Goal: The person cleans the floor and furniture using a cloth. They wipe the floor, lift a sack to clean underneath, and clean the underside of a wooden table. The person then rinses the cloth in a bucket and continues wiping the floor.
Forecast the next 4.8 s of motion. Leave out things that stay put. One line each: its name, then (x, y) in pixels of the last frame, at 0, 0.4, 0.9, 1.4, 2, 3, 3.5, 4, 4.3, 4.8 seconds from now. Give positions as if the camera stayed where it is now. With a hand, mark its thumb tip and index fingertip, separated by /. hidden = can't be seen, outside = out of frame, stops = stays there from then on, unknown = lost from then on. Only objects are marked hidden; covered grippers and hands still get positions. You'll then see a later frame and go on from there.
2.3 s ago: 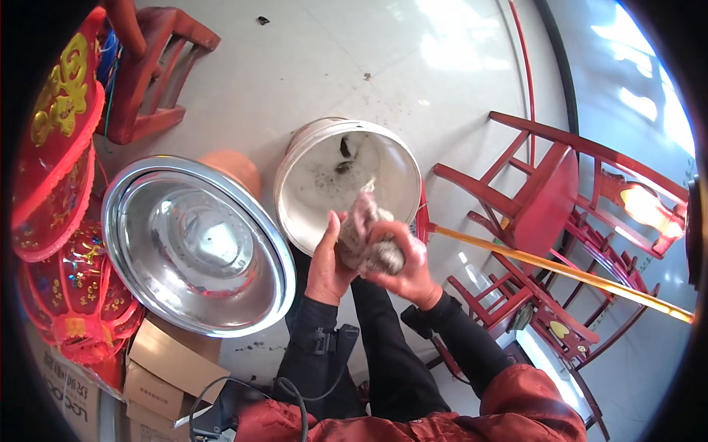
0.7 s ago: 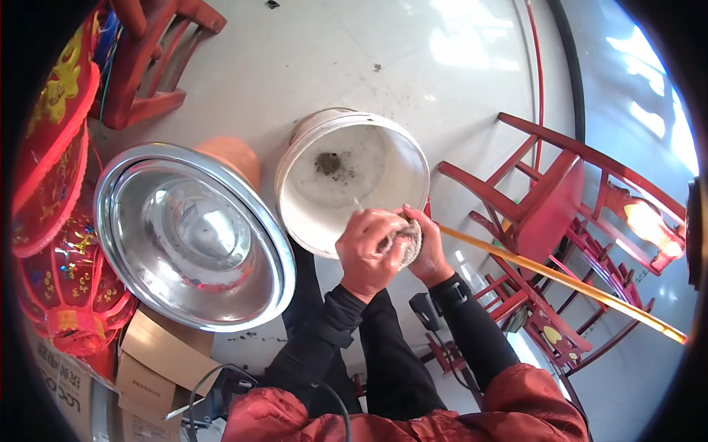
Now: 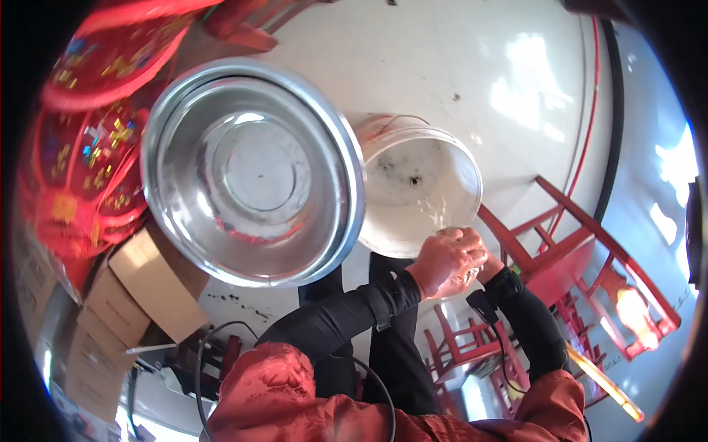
grey cleaning cloth: (469, 274) (487, 254) (399, 294) (322, 363) (345, 386) (372, 396) (374, 398) (370, 392) (363, 393) (336, 371)
left hand: (473, 268)/(481, 261) (482, 265)/(469, 230) (383, 294)/(378, 271) (320, 365)/(332, 345) (354, 382)/(351, 371) (380, 398)/(377, 392) (383, 394)/(375, 390) (381, 388)/(380, 383) (375, 383)/(375, 385) (364, 383)/(364, 386)
right hand: (444, 260)/(442, 248) (500, 216)/(476, 222) (405, 302)/(399, 281) (314, 376)/(298, 368) (353, 400)/(345, 394) (362, 400)/(362, 399) (365, 409)/(371, 406) (362, 396)/(358, 400) (355, 396)/(353, 400) (324, 389)/(320, 393)

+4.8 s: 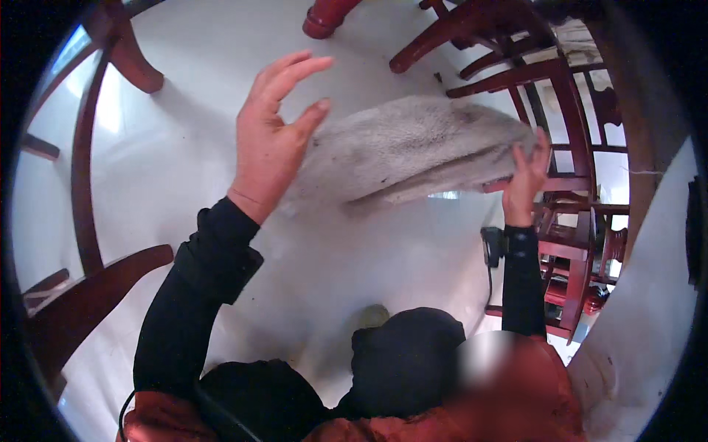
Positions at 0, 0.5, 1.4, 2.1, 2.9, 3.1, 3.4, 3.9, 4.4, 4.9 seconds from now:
grey cleaning cloth: (415, 149) (371, 169) (475, 152) (426, 196) (431, 208) (431, 208) (431, 208) (425, 200) (502, 190) (518, 142)
left hand: (324, 105)/(332, 70) (280, 124)/(271, 98) (290, 140)/(279, 111) (280, 139)/(269, 110) (326, 124)/(311, 100) unknown
right hand: (515, 147)/(532, 133) (403, 157)/(420, 132) (489, 155)/(492, 145) (422, 206)/(431, 185) (461, 199)/(463, 184) (450, 107)/(454, 95) (426, 89)/(429, 87) (430, 210)/(443, 178) (518, 190)/(530, 179) (524, 151)/(534, 135)

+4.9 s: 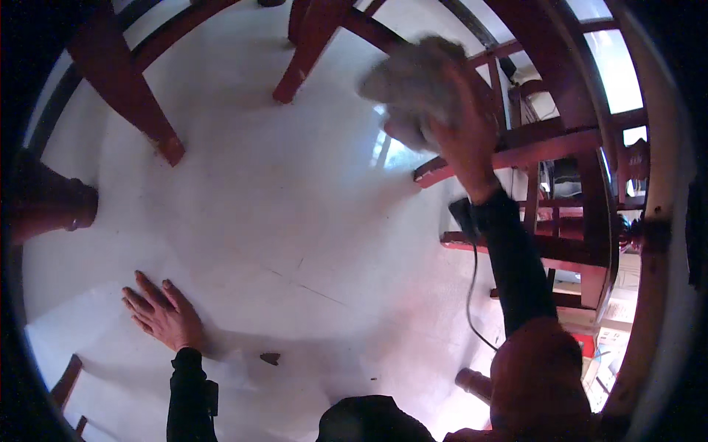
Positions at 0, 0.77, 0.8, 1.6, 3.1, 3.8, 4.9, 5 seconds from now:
grey cleaning cloth: (418, 91) (400, 107) (399, 107) (340, 99) (287, 244) (452, 204) (435, 154) (431, 182)
right hand: (432, 110)/(437, 72) (418, 92)/(423, 88) (417, 90)/(423, 88) (325, 90)/(324, 72) (332, 280)/(309, 267) (483, 210)/(492, 194) (428, 187)/(437, 169) (423, 202)/(435, 182)

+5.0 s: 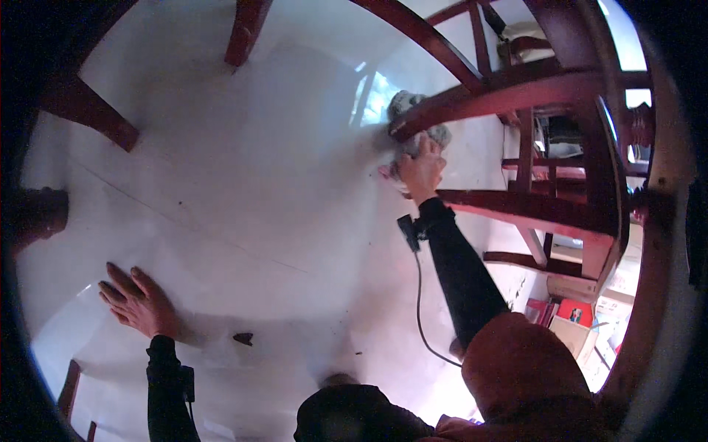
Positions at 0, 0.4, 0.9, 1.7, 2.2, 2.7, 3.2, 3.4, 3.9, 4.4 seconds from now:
grey cleaning cloth: (418, 138) (335, 204) (481, 281) (468, 137) (441, 189) (466, 224) (401, 168) (377, 296) (535, 237) (418, 201)
left hand: (135, 268)/(107, 263) (131, 255)/(104, 250) (128, 260)/(101, 255) (119, 269)/(95, 264) (123, 269)/(99, 262) (127, 259)/(101, 254) (130, 256)/(103, 251) (126, 260)/(101, 254) stops
right hand: (409, 159)/(421, 137) (356, 247)/(342, 226) (496, 291)/(490, 271) (467, 144)/(470, 118) (444, 231)/(441, 219) (513, 260)/(524, 232) (417, 171)/(417, 148) (413, 295)/(393, 257) (524, 235)/(556, 203) (426, 206)/(430, 179)

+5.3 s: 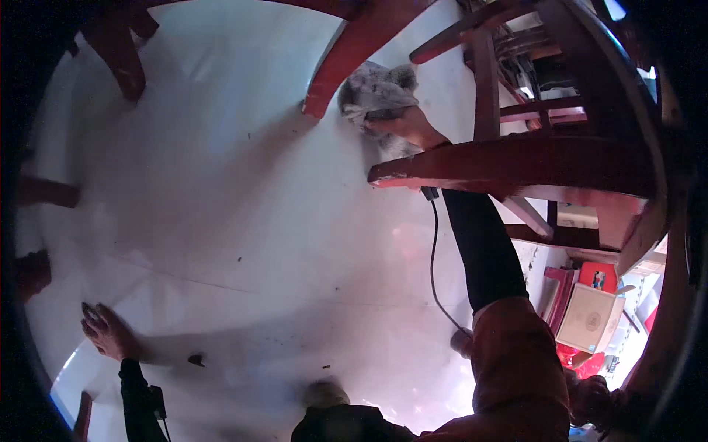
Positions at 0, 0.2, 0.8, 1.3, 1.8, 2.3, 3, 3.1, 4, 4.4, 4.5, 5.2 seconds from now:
grey cleaning cloth: (376, 99) (375, 117) (362, 214) (265, 147) (290, 303) (445, 221) (425, 91) (438, 91) (419, 280) (403, 322) (372, 223) (359, 319)
right hand: (420, 118)/(420, 105) (403, 144)/(397, 131) (350, 248)/(351, 225) (268, 157)/(264, 115) (294, 330)/(280, 314) (469, 201)/(468, 189) (423, 92)/(438, 75) (436, 90)/(452, 76) (413, 304)/(424, 284) (424, 327)/(419, 309) (433, 252)/(429, 227) (407, 296)/(398, 270)

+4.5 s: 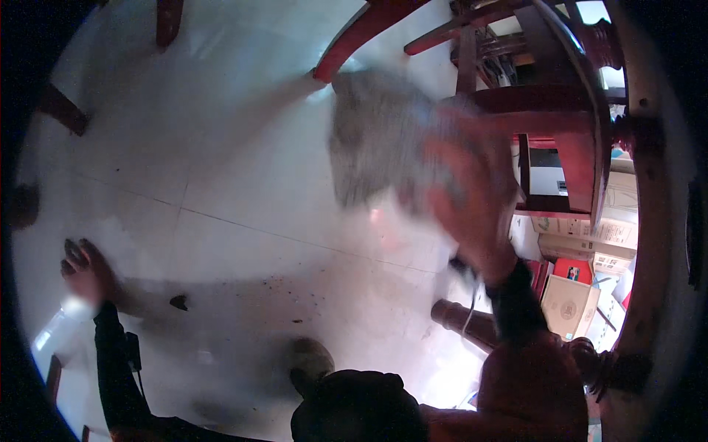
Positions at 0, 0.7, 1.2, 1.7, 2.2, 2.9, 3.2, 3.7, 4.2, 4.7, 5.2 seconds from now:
grey cleaning cloth: (387, 141) (358, 257) (438, 108) (422, 124) (505, 172) (493, 165) (498, 183) (454, 217) (353, 85) (209, 163) (141, 68)
right hand: (435, 174)/(435, 142) (405, 232)/(396, 210) (466, 133)/(465, 124) (454, 161)/(453, 152) (556, 213)/(547, 188) (519, 178)/(537, 161) (524, 174)/(540, 158) (475, 235)/(487, 209) (380, 83)/(394, 66) (234, 152)/(222, 118) (134, 54)/(126, 32)

